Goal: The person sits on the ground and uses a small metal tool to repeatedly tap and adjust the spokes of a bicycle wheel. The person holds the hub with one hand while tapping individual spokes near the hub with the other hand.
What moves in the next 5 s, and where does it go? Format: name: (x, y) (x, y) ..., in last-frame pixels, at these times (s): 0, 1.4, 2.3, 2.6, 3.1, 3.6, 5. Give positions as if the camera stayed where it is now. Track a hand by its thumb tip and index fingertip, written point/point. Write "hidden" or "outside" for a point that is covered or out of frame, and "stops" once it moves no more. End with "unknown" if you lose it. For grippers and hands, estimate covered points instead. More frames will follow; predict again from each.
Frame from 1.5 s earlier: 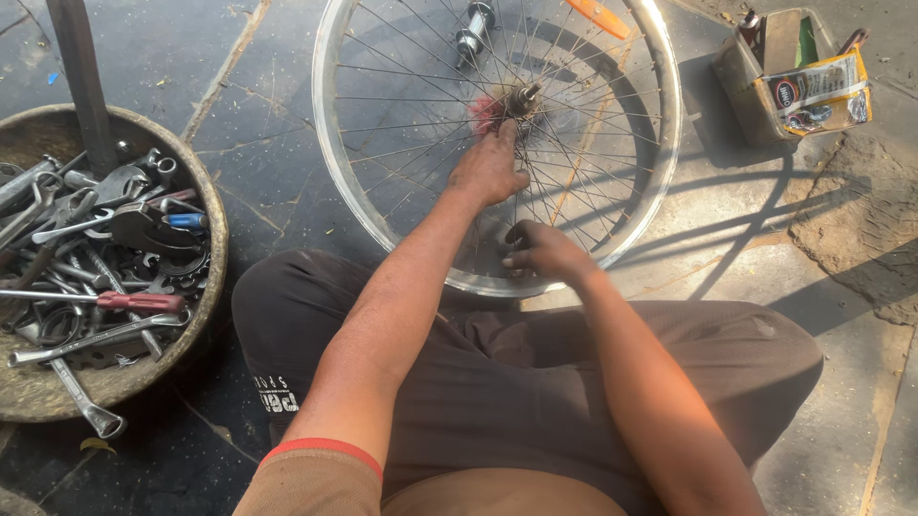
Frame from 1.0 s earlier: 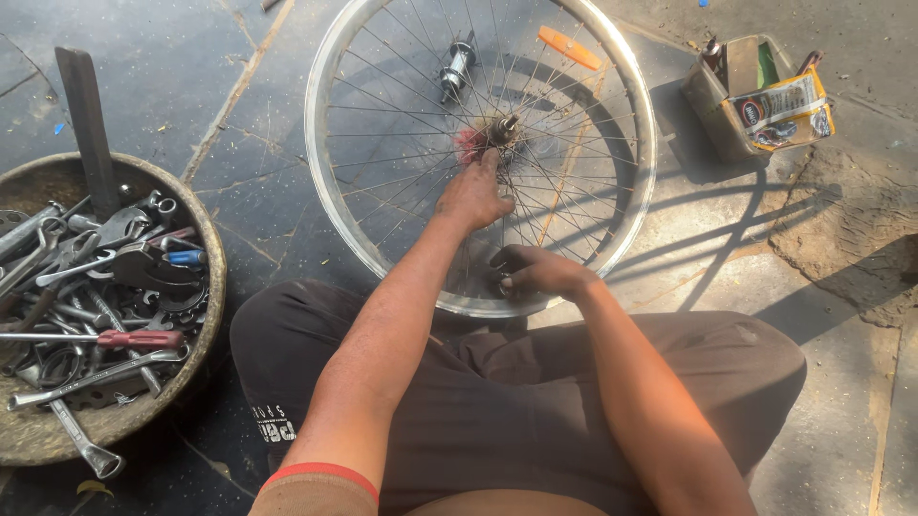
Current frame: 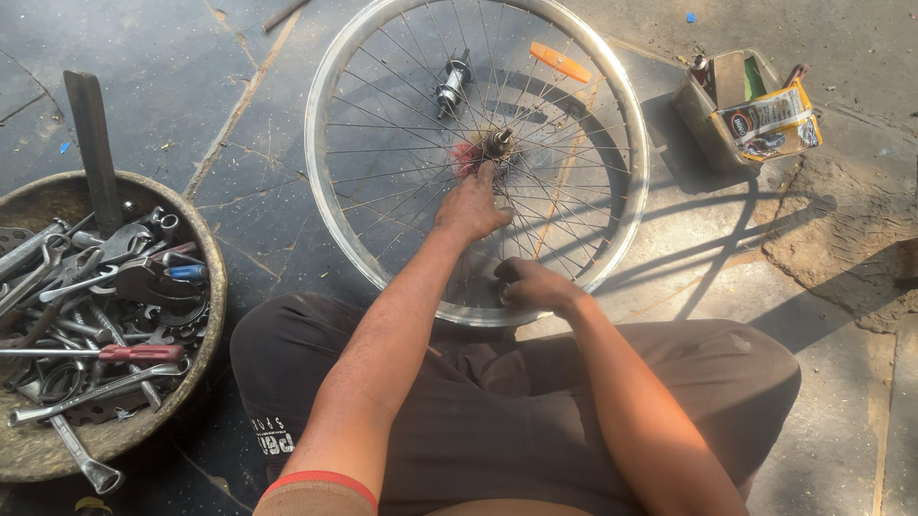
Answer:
small metal spoke wrench: (502, 288) (511, 281) (503, 279) (503, 289) (501, 288) (508, 283) (484, 297)
left hand: (510, 216)/(486, 163) (515, 213)/(498, 164) (511, 208)/(492, 160) (506, 213)/(489, 161) (501, 213)/(486, 163) (513, 214)/(497, 163) (486, 213)/(468, 167)
right hand: (509, 294)/(500, 274) (499, 289)/(514, 272) (497, 289)/(513, 274) (497, 298)/(504, 283) (508, 293)/(499, 282) (493, 291)/(516, 281) (482, 300)/(472, 280)

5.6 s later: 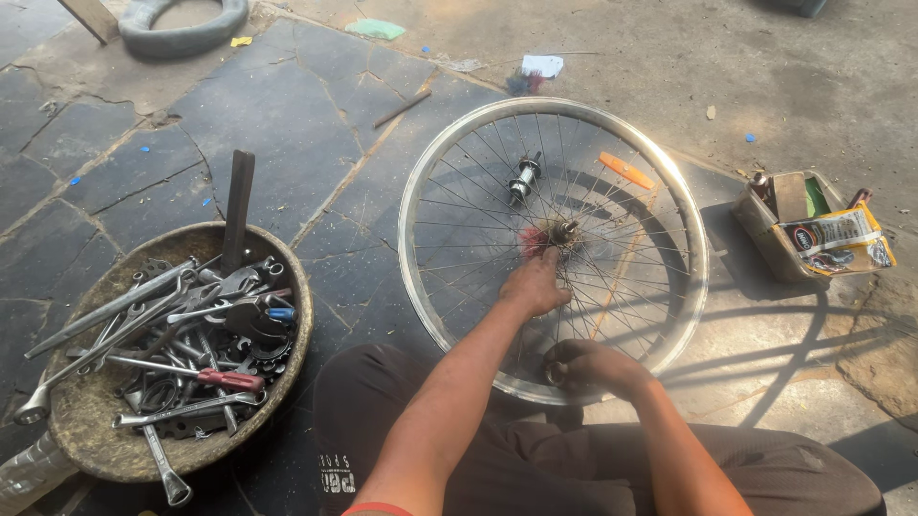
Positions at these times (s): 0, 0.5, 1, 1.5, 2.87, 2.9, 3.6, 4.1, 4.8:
small metal spoke wrench: (552, 371) (552, 368) (577, 353) (576, 349) (580, 365) (579, 365) (581, 345) (586, 347) (577, 362)
left hand: (566, 297)/(550, 250) (569, 297)/(549, 249) (587, 290)/(573, 243) (587, 288)/(572, 239) (593, 288)/(580, 238) (593, 289)/(581, 238) (593, 285)/(577, 238) (597, 296)/(569, 248) (577, 281)/(571, 239)
right hand: (562, 372)/(550, 365) (548, 366)/(546, 356) (573, 370)/(573, 351) (566, 367)/(574, 352) (582, 364)/(573, 358) (582, 364)/(574, 359) (572, 355)/(581, 340) (586, 332)/(585, 339) (579, 360)/(566, 354)

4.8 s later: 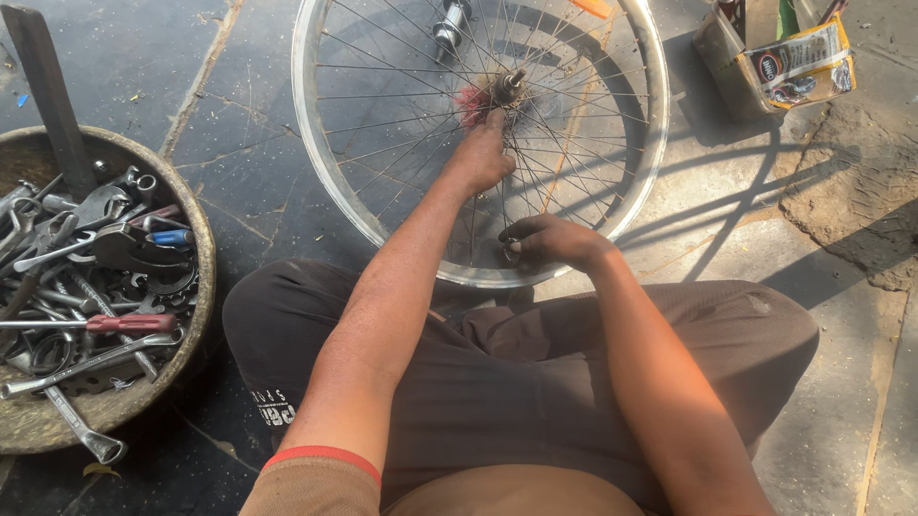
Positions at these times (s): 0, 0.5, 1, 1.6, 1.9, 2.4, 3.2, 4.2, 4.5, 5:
right hand: (513, 247)/(500, 241) (513, 246)/(514, 245) (510, 259)/(522, 255) (521, 245)/(510, 229) (512, 244)/(502, 235) (519, 252)/(503, 241) (502, 257)/(496, 246) (507, 256)/(509, 240) (512, 251)/(512, 244) (499, 253)/(508, 232)

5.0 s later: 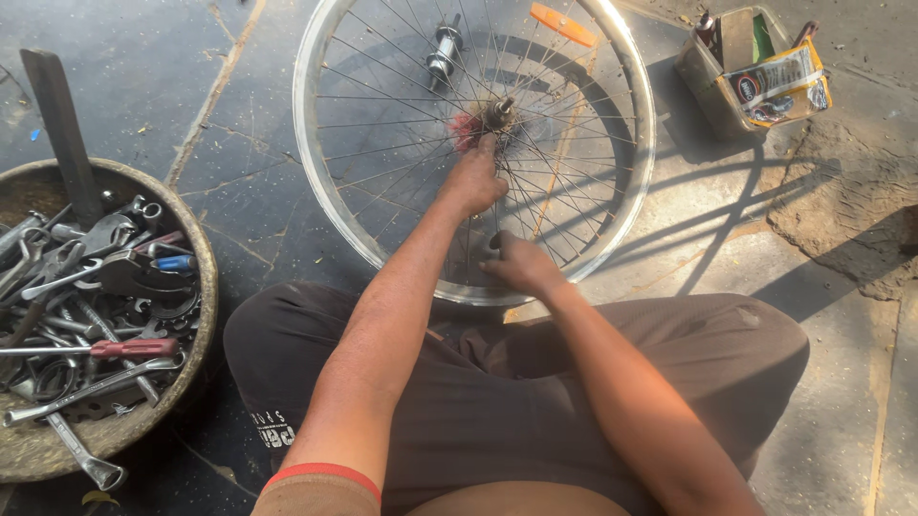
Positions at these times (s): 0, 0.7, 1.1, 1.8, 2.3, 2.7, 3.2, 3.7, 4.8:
small metal spoke wrench: (493, 251) (499, 269) (542, 247) (520, 253) (516, 261) (510, 267) (499, 274) hidden hidden
left hand: (498, 183)/(487, 134) (493, 176)/(488, 132) (504, 181)/(484, 137) (493, 175)/(476, 133) (492, 176)/(475, 138) (485, 181)/(469, 145) (478, 177)/(457, 147) (464, 172)/(446, 143) (472, 171)/(449, 142)
right hand: (484, 270)/(493, 250) (503, 266)/(498, 258) (539, 239)/(541, 235) (515, 246)/(519, 246) (516, 254)/(514, 257) (502, 266)/(505, 263) (492, 273)/(502, 259) (494, 269)/(497, 254) (484, 273)/(500, 247)

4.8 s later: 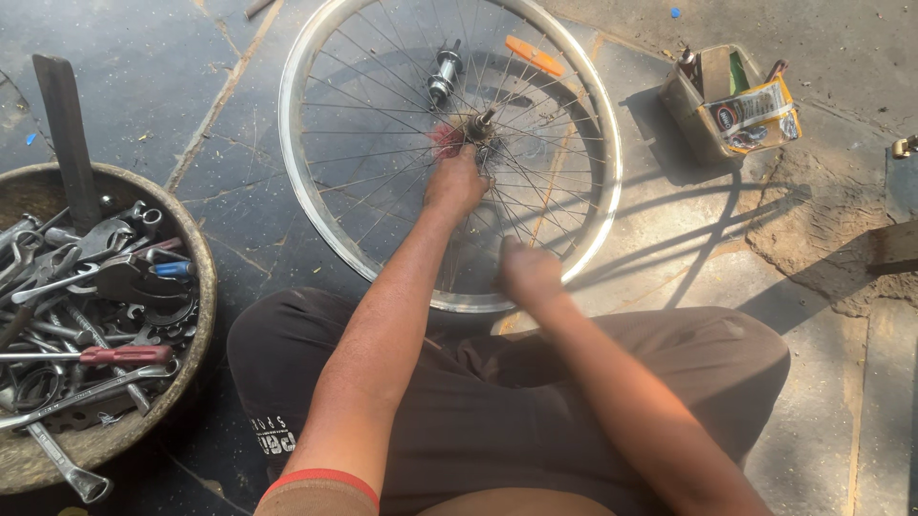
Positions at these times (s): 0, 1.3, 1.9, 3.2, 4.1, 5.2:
small metal spoke wrench: hidden (508, 258) (527, 264) (524, 257) (519, 251) hidden
left hand: (491, 181)/(470, 154) (497, 184)/(479, 151) (516, 186)/(495, 152) (509, 170)/(488, 137) (504, 171)/(484, 136) (527, 239)/(489, 164)
right hand: (499, 279)/(514, 255) (501, 268)/(515, 225) (523, 270)/(535, 255) (521, 263)/(535, 254) (518, 254)/(525, 252) (522, 272)/(529, 259)

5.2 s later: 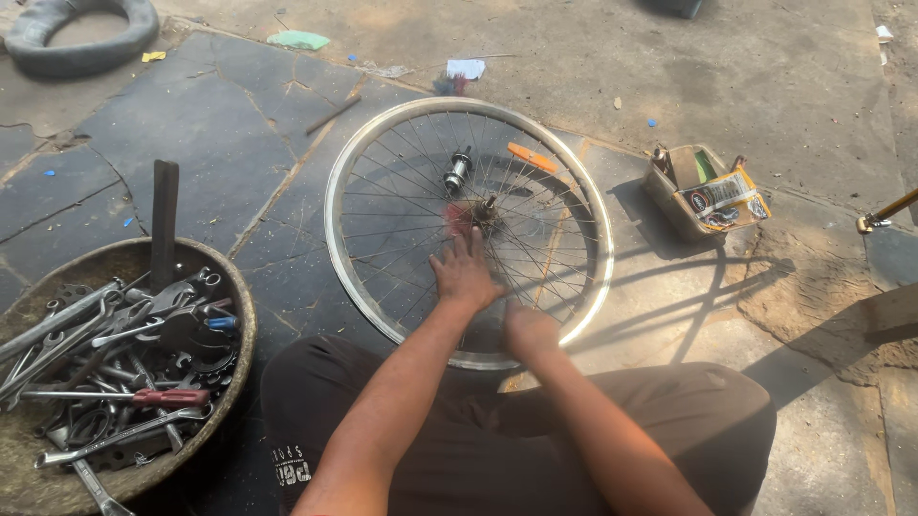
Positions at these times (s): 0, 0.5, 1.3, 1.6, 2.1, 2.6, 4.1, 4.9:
small metal spoke wrench: hidden (507, 314) (506, 309) (505, 308) hidden hidden (489, 327) (490, 317)

